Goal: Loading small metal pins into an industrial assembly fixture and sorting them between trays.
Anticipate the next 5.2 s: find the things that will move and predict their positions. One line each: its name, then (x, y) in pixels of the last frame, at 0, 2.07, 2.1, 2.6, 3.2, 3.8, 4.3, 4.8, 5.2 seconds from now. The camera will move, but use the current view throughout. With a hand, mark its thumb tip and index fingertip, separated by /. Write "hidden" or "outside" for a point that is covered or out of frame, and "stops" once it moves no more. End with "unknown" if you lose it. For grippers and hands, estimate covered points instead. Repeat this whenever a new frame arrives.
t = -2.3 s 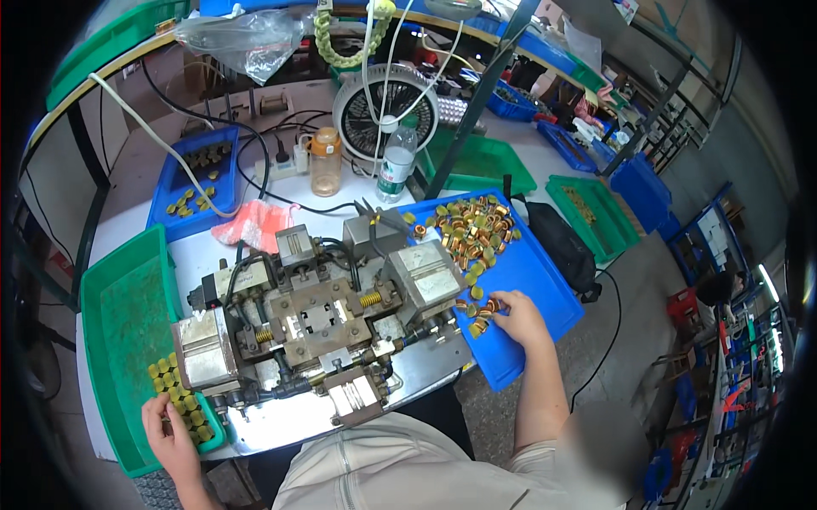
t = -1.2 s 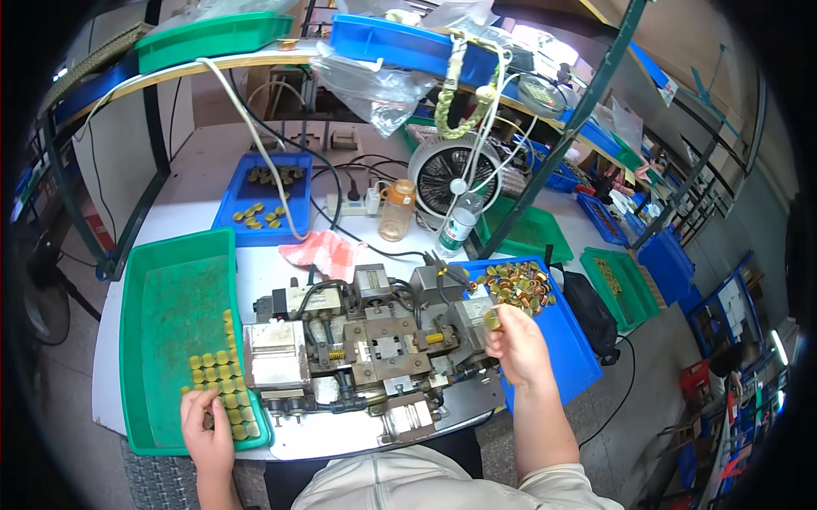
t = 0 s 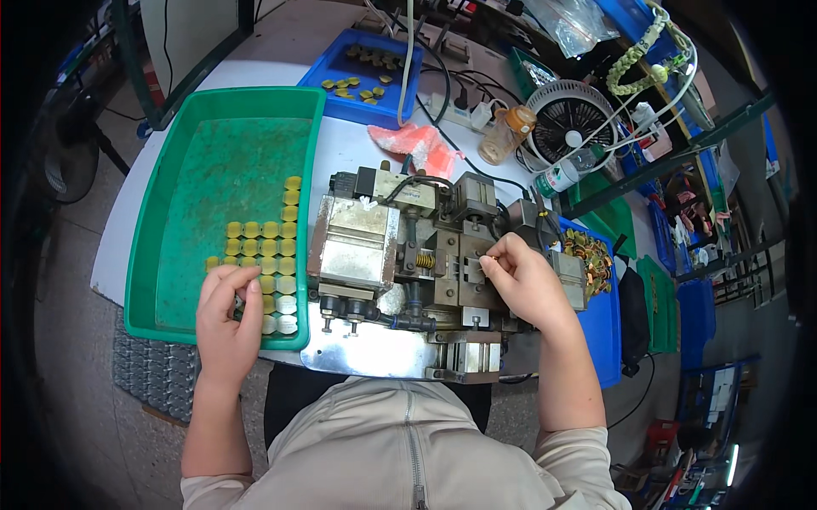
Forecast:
copper coil with yellow caps: (492, 263) (478, 269) (478, 269) (480, 271) (431, 224) (201, 241) (221, 245) stops
copper coil with yellow caps: hidden hidden hidden hidden (560, 334) (603, 337) (623, 327) (525, 271) (498, 257)
right hand: (488, 265)/(495, 267) (498, 295)/(480, 268) (498, 295)/(480, 268) (594, 326)/(597, 304) (556, 361)/(557, 338) (595, 337)/(603, 327) (631, 323)/(627, 314) (539, 262)/(529, 256) (495, 257)/(496, 258)

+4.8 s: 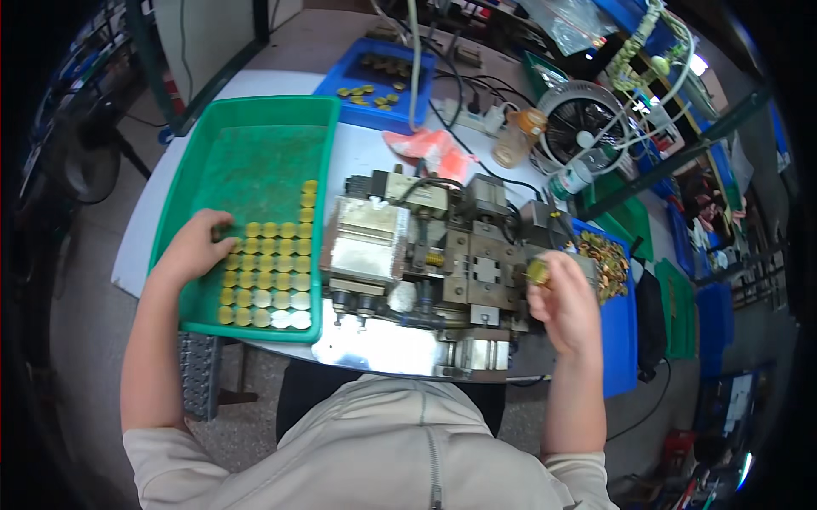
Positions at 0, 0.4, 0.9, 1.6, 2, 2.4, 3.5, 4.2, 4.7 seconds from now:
copper coil with yellow caps: (537, 272) (511, 258) (508, 262) (500, 270) (493, 273) (489, 270) (395, 173) (240, 227) (249, 229)
copper coil with yellow caps: hidden hidden hidden hidden hidden hidden hidden (639, 314) (605, 283)
left hand: (231, 248)/(232, 234) (281, 271)/(283, 253) (285, 277)/(288, 262) (288, 279)/(291, 265) (285, 277)/(288, 262) (403, 248)/(416, 229) (391, 194)/(394, 170) (237, 221)/(239, 224) (243, 225)/(245, 226)
right hand: (551, 262)/(541, 257) (508, 257)/(509, 259) (503, 268)/(507, 264) (496, 274)/(499, 264) (512, 286)/(495, 264) (512, 293)/(493, 266) (583, 346)/(584, 345) (649, 310)/(643, 299) (615, 280)/(605, 266)

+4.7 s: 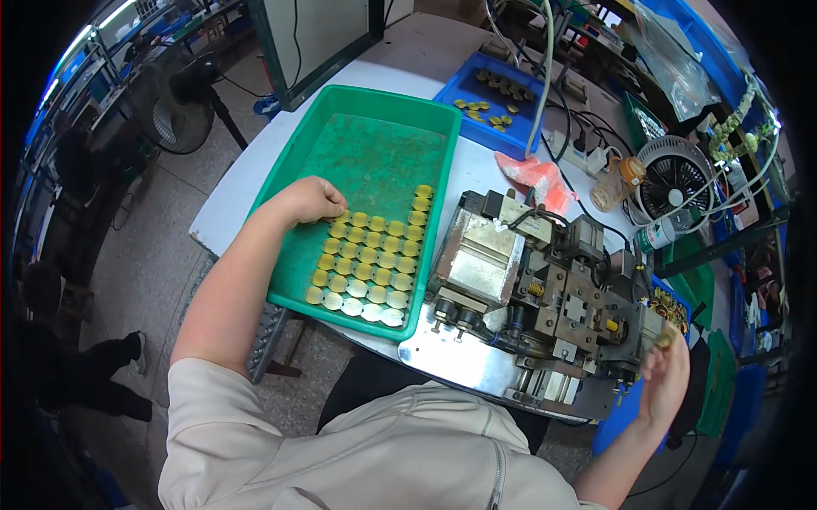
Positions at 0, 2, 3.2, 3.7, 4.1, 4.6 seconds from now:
copper coil with yellow caps: (665, 338) (580, 303) hidden (583, 303) (425, 197) (284, 272)
copper coil with yellow caps: hidden hidden hidden (611, 397) (621, 403) (674, 366)
right hand: (675, 337)/(668, 321) (575, 309)/(581, 300) (624, 335)/(623, 308) (622, 411)/(628, 395) (615, 411)/(624, 398) (680, 370)/(684, 357)

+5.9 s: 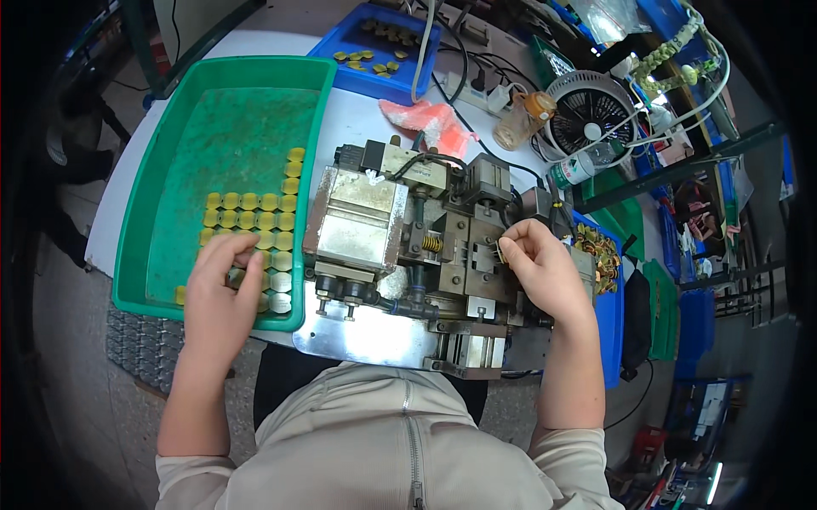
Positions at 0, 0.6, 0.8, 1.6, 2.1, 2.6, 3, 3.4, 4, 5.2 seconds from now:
copper coil with yellow caps: (503, 249) (500, 250) (501, 251) (497, 255) (488, 257) (486, 257) (487, 258) (493, 252) (179, 231) (181, 266)
copper coil with yellow caps: hidden hidden hidden hidden hidden hidden (574, 315) (565, 316) (612, 326) (531, 257)
left hand: (255, 262)/(254, 242) (260, 268)/(259, 250) (260, 268)/(258, 250) (262, 268)/(261, 253) (260, 267)/(259, 249) (456, 248)/(474, 234) (471, 258)/(483, 245) (473, 255)/(487, 242) (176, 239)/(188, 226) (172, 268)/(178, 265)
right hand: (505, 247)/(505, 247) (501, 255)/(506, 256) (497, 255)/(503, 256) (493, 258)/(500, 255) (508, 274)/(494, 250) (511, 285)/(493, 252) (600, 324)/(605, 305) (561, 336)/(571, 315) (615, 323)/(616, 311) (538, 255)/(534, 247)

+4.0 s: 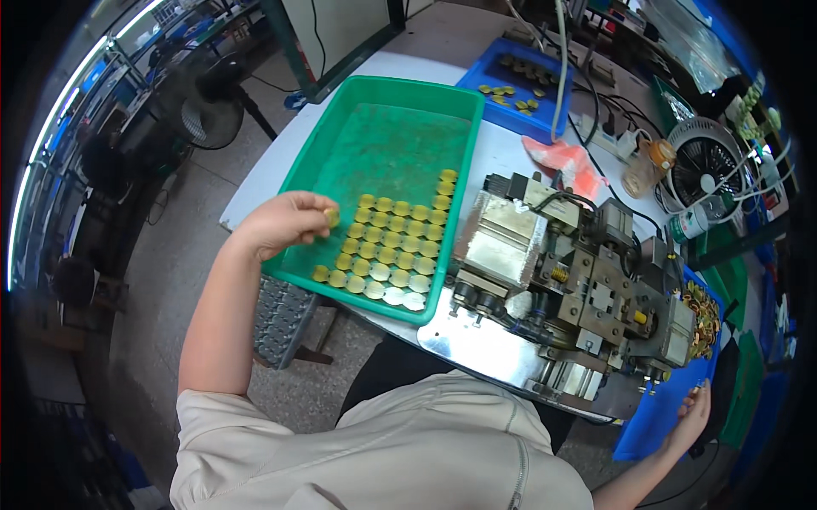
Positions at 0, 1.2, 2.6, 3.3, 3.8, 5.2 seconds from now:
copper coil with yellow caps: (331, 217) (322, 248) (326, 255) stops
copper coil with yellow caps: (696, 393) (639, 302) (608, 295) (601, 297) hidden (323, 212)
left hand: (326, 223)/(338, 215) (312, 247)/(318, 246) (405, 261)/(409, 247) (476, 253)/(492, 237) (591, 296)/(599, 285) (322, 221)/(329, 215)
right hand: (699, 390)/(703, 379) (645, 301)/(643, 293) (608, 303)/(613, 293) (618, 323)/(606, 293) (695, 375)/(702, 358) (717, 372)/(719, 362)

